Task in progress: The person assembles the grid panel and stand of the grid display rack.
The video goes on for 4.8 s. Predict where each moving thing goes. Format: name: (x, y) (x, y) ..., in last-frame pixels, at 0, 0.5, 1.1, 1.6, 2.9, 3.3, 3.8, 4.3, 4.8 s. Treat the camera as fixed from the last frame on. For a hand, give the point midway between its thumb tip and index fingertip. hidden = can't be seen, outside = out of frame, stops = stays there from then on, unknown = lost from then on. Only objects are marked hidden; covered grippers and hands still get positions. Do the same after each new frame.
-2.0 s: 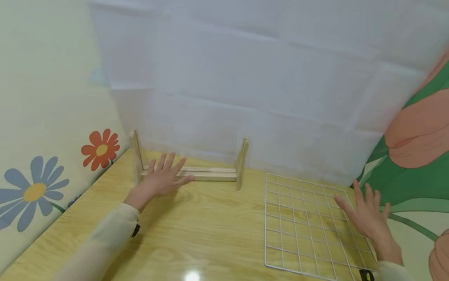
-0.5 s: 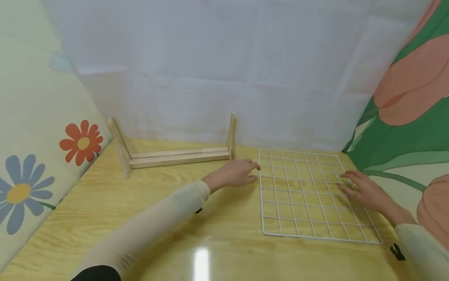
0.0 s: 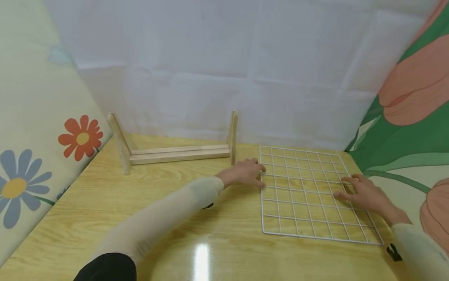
white wire grid panel: (312, 190) (312, 190) (312, 188) (311, 190) (306, 189) (302, 181) (292, 171) (278, 165) (268, 147)
left hand: (251, 178) (253, 180) (252, 179) (252, 179) (249, 172) (249, 158) (236, 139) (225, 140) (218, 125)
right hand: (322, 186) (324, 187) (325, 188) (326, 190) (327, 186) (324, 181) (319, 174) (306, 170) (298, 155)

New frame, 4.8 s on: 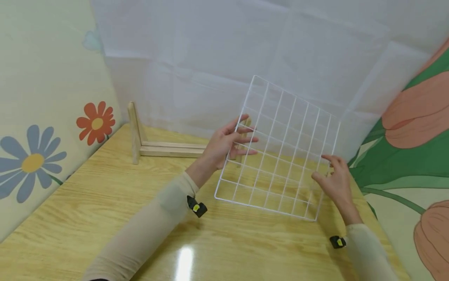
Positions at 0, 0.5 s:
white wire grid panel: (281, 151) (274, 138)
left hand: (233, 126) (224, 116)
right hand: (303, 164) (296, 146)

